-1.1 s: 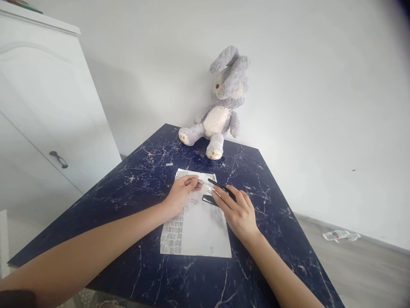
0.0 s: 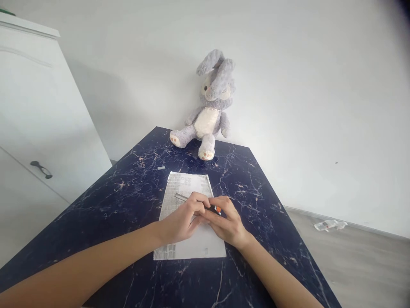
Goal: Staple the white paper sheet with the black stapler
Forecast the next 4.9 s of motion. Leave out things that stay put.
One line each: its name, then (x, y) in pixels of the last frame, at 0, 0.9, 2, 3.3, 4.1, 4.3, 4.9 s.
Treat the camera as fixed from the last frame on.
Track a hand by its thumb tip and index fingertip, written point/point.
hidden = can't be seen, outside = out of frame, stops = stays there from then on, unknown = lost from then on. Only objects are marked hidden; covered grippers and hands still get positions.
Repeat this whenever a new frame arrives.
black stapler: (210, 208) (203, 206) (204, 200) (234, 194) (226, 206) stops
white printed paper sheet: (190, 219) (190, 219) (190, 219) (194, 215) (179, 200) stops
left hand: (203, 217)/(204, 214) (170, 171)/(175, 171) (193, 199)/(193, 198) (199, 220)/(209, 201) (196, 220)/(210, 213) (196, 220)/(211, 216) (199, 223)/(211, 217)
right hand: (210, 217)/(201, 212) (227, 188)/(224, 185) (210, 204)/(207, 196) (235, 197)/(234, 191) (228, 213)/(222, 205) (226, 213)/(221, 206) (225, 212)/(218, 203)

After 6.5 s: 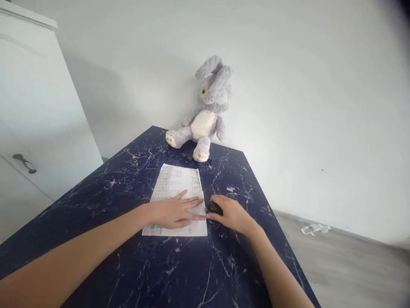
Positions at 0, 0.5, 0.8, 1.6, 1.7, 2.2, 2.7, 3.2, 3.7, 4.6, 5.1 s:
black stapler: (214, 209) (193, 197) (186, 203) (233, 250) (233, 250) (233, 250) (233, 250) (233, 250) (200, 216) (212, 196) (197, 205)
white printed paper sheet: (177, 200) (173, 207) (173, 207) (221, 245) (215, 240) (141, 212) (149, 216) (187, 220) (188, 224) (190, 217) (190, 217)
small strip of staples: (231, 189) (231, 189) (231, 189) (231, 189) (231, 189) (231, 189) (231, 189) (147, 160) (149, 160) stops
left hand: (191, 224)/(207, 218) (156, 160)/(145, 177) (160, 168)/(146, 178) (140, 159)/(130, 169) (135, 155)/(125, 167) (108, 149)/(105, 163) (116, 148)/(110, 164) (145, 160)/(132, 171) (189, 192)/(193, 183) (182, 185)/(188, 179) (181, 184)/(186, 179)
right hand: (209, 211)/(212, 208) (193, 196)/(194, 192) (188, 210)/(185, 200) (215, 195)/(221, 186) (207, 192)/(214, 183) (146, 171)/(157, 161) (149, 184)/(145, 174) (187, 183)/(184, 174) (202, 209)/(202, 198) (216, 195)/(217, 183) (206, 204)/(196, 192)

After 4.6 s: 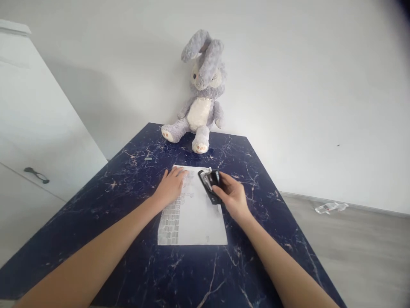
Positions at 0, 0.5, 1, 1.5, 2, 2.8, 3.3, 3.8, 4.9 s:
black stapler: (211, 185) (197, 195) (198, 195) (197, 195) (194, 193) (197, 175) (196, 190) stops
small strip of staples: (148, 158) (148, 158) (148, 158) (148, 158) (148, 158) (148, 158) (180, 168) hidden hidden
left hand: (179, 177)/(186, 171) (179, 176)/(183, 171) (178, 173)/(183, 167) (167, 157)/(185, 159) (165, 157)/(181, 161) (186, 172)/(190, 171) (179, 167)/(180, 166) (182, 175)/(181, 176) (179, 170)/(186, 171)
right hand: (212, 184)/(214, 172) (202, 195)/(192, 183) (207, 200)/(194, 184) (207, 200)/(192, 183) (200, 205)/(190, 184) (208, 187)/(193, 177) (200, 198)/(193, 188) (207, 192)/(200, 187) (196, 196)/(194, 183)

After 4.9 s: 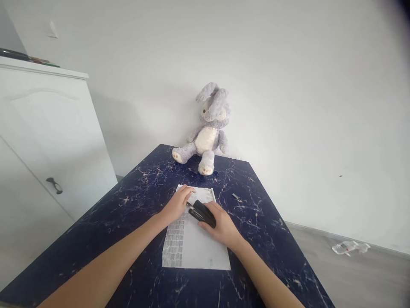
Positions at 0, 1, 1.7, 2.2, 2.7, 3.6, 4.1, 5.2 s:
black stapler: (202, 214) (204, 209) (204, 209) (206, 209) (212, 209) (226, 210) (237, 210) (228, 212)
white printed paper sheet: (195, 232) (195, 232) (195, 232) (195, 232) (195, 232) (195, 232) (194, 222) (192, 219)
left hand: (191, 191)/(196, 192) (194, 207)/(197, 206) (193, 209)/(196, 207) (194, 208)/(197, 206) (194, 211)/(198, 205) (205, 211)/(207, 209) (203, 224)/(209, 212) (205, 231)/(219, 226)
right hand: (205, 218)/(203, 205) (210, 216)/(206, 206) (210, 216)/(206, 205) (210, 216)/(206, 205) (215, 216)/(214, 205) (224, 215)/(224, 206) (234, 214)/(235, 207) (223, 219)/(224, 213)

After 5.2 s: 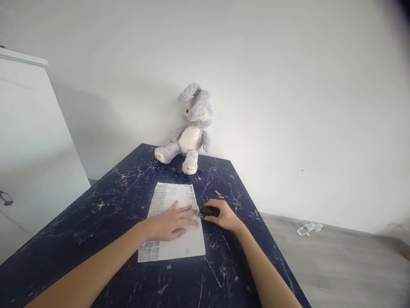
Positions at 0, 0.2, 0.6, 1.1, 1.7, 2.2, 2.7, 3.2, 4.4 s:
black stapler: (209, 212) (208, 214) (204, 214) (201, 215) (205, 215) (208, 217) (190, 207) (212, 238) (151, 229)
white printed paper sheet: (174, 222) (174, 223) (174, 224) (171, 224) (173, 223) (174, 223) (171, 226) (206, 258) (134, 248)
left hand: (187, 233)/(200, 227) (187, 232)/(201, 226) (187, 231)/(201, 226) (187, 231)/(201, 226) (186, 233)/(199, 229) (186, 232)/(200, 228) (164, 187)/(156, 203) (155, 184)/(143, 195) (45, 179)/(60, 192)
right hand: (205, 219)/(205, 213) (204, 221)/(204, 214) (208, 197)/(210, 207) (205, 200)/(206, 209) (198, 206)/(200, 210) (205, 223)/(208, 217) (190, 210)/(192, 206) (214, 249)/(211, 234) (135, 193)/(149, 181)

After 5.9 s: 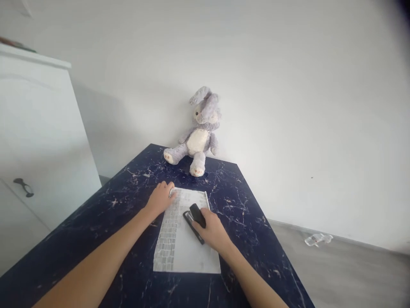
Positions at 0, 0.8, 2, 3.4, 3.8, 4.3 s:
black stapler: (195, 222) (226, 202) (219, 206) (220, 205) (224, 203) (225, 204)
left hand: (175, 193)/(174, 191) (146, 180)/(149, 175) (149, 178)/(151, 180) (155, 184)/(154, 184) stops
right hand: (196, 223)/(201, 222) (229, 199)/(227, 199) (222, 201)/(221, 200) (228, 199)/(219, 200) (232, 197)/(223, 198) (232, 197)/(225, 197)

